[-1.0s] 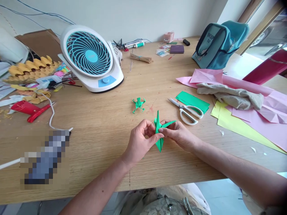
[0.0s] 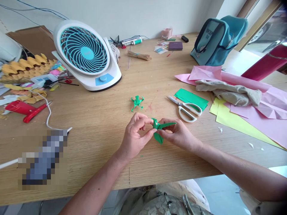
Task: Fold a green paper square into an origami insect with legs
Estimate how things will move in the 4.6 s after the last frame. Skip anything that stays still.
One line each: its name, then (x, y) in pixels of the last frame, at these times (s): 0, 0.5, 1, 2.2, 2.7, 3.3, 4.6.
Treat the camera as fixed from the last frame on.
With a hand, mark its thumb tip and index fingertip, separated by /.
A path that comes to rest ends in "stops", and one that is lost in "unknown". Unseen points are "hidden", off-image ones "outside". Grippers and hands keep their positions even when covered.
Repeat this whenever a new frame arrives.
partly folded green origami figure: (157, 128) (159, 132) (159, 134) (159, 136) (160, 136) (159, 129) (159, 126)
left hand: (154, 128)/(154, 127) (154, 132)/(155, 131) (154, 134)/(155, 135) (154, 137)/(156, 139) (159, 139)/(155, 139) (153, 129)/(155, 131) (153, 128)/(153, 131)
right hand: (154, 131)/(157, 133) (154, 135)/(157, 136) (155, 137)/(161, 137) (159, 136)/(161, 137) (156, 141)/(159, 137) (157, 132)/(163, 132) (156, 130)/(161, 130)

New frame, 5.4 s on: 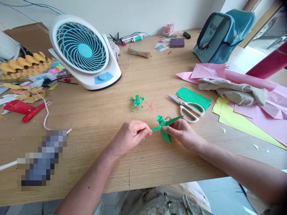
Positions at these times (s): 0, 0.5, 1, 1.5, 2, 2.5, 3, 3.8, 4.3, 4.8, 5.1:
partly folded green origami figure: (163, 127) (165, 123) (158, 126) (156, 127) (155, 127) (152, 127) (149, 126) (152, 127) (153, 127) (155, 131) (158, 134)
left hand: (151, 130)/(150, 138) (163, 133)/(157, 122) (159, 124)/(155, 125) (163, 130)/(158, 126) (160, 128)/(159, 128) (158, 127)/(156, 128) (154, 126)/(150, 128) (156, 127)/(153, 130) (160, 128)/(157, 130) (163, 134)/(154, 129) (164, 138)/(155, 129)
right hand: (160, 129)/(167, 132) (161, 124)/(165, 130) (162, 127)/(161, 128) (161, 127)/(164, 127) (161, 125)/(163, 129) (162, 124)/(163, 128) (165, 119)/(167, 124) (159, 127)/(161, 126) (159, 127)/(163, 131) (159, 129)/(162, 127) (157, 134)/(162, 135)

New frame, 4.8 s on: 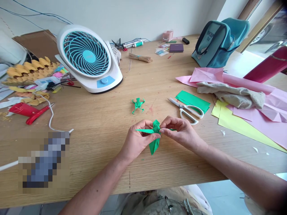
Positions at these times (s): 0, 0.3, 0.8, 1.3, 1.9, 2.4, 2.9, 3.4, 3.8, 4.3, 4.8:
partly folded green origami figure: (156, 133) (158, 136) (158, 138) (151, 133) (150, 132) (146, 127) (152, 136) (154, 137) (153, 134) (151, 129) (152, 129)
left hand: (163, 136)/(155, 131) (164, 140)/(155, 131) (166, 142)/(158, 130) (160, 134)/(157, 137) (157, 132)/(156, 135) (151, 127)/(153, 130) (156, 133)/(159, 130) (156, 133)/(160, 132) (158, 132)/(161, 132) (157, 130)/(158, 133) (157, 131)/(157, 134)
right hand: (159, 131)/(162, 130) (158, 136)/(162, 137) (160, 134)/(163, 137) (162, 133)/(163, 135) (163, 132)/(162, 134) (163, 128)/(168, 134) (160, 126)/(168, 133) (159, 127)/(169, 133) (160, 128)/(169, 132) (159, 128)/(167, 135) (160, 131)/(166, 133)

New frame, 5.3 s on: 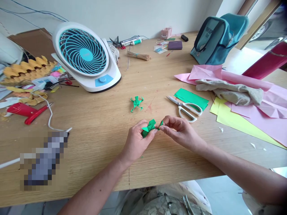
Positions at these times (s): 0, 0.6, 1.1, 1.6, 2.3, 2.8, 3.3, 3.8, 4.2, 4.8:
partly folded green origami figure: (149, 127) (148, 126) (147, 127) (146, 129) (150, 131) (148, 130) (151, 135) (156, 137) (150, 128) (150, 128)
left hand: (155, 129)/(157, 132) (156, 130)/(156, 131) (154, 130)/(153, 133) (156, 131)/(153, 134) (160, 136)/(156, 135) (158, 130)/(156, 132) (152, 131)/(156, 130) (156, 133)/(159, 132) (157, 131)/(155, 132) (156, 130)/(153, 135)
right hand: (159, 129)/(163, 131) (160, 129)/(163, 132) (160, 128)/(161, 136) (161, 140)/(155, 133) (163, 131)/(163, 134) (164, 129)/(160, 132) (158, 126)/(165, 134) (159, 129)/(165, 133) (159, 129)/(167, 133) (159, 129)/(163, 131)

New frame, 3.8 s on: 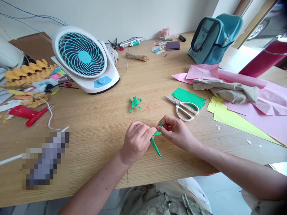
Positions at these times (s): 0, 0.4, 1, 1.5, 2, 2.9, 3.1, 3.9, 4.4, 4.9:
partly folded green origami figure: (153, 136) (148, 127) (147, 127) (147, 127) (147, 127) (146, 127) (146, 127) (147, 128) (146, 130) (147, 131)
left hand: (153, 132)/(156, 131) (154, 130)/(152, 131) (153, 129)/(151, 134) (152, 129)/(152, 132) (153, 129)/(153, 132) (152, 129)/(151, 132) (152, 129)/(151, 133) (155, 132)/(150, 137) (158, 136)/(156, 137) (160, 135)/(154, 140)
right hand: (156, 128)/(162, 131) (155, 128)/(163, 132) (156, 128)/(160, 130) (157, 131)/(160, 131) (155, 131)/(158, 129) (156, 129)/(158, 129) (156, 130)/(157, 129) (158, 131)/(158, 131) (163, 134)/(160, 139) (165, 135)/(158, 140)

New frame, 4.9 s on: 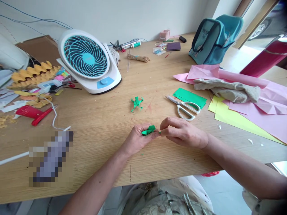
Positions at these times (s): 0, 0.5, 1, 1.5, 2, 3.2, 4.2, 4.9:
partly folded green origami figure: (149, 130) (148, 133) (150, 128) (150, 129) (149, 129) (147, 126) (156, 124) (160, 133)
left hand: (162, 133)/(156, 138) (156, 131)/(158, 132) (158, 133)/(157, 133) (156, 132)/(155, 134) (156, 132)/(155, 134) (158, 130)/(154, 132) (159, 129)/(160, 127) (163, 134)/(164, 137)
right hand: (167, 133)/(160, 138) (160, 131)/(159, 131) (162, 130)/(161, 131) (161, 130)/(162, 132) (161, 131)/(161, 132) (165, 126)/(161, 128) (158, 126)/(163, 126) (157, 129)/(159, 128)

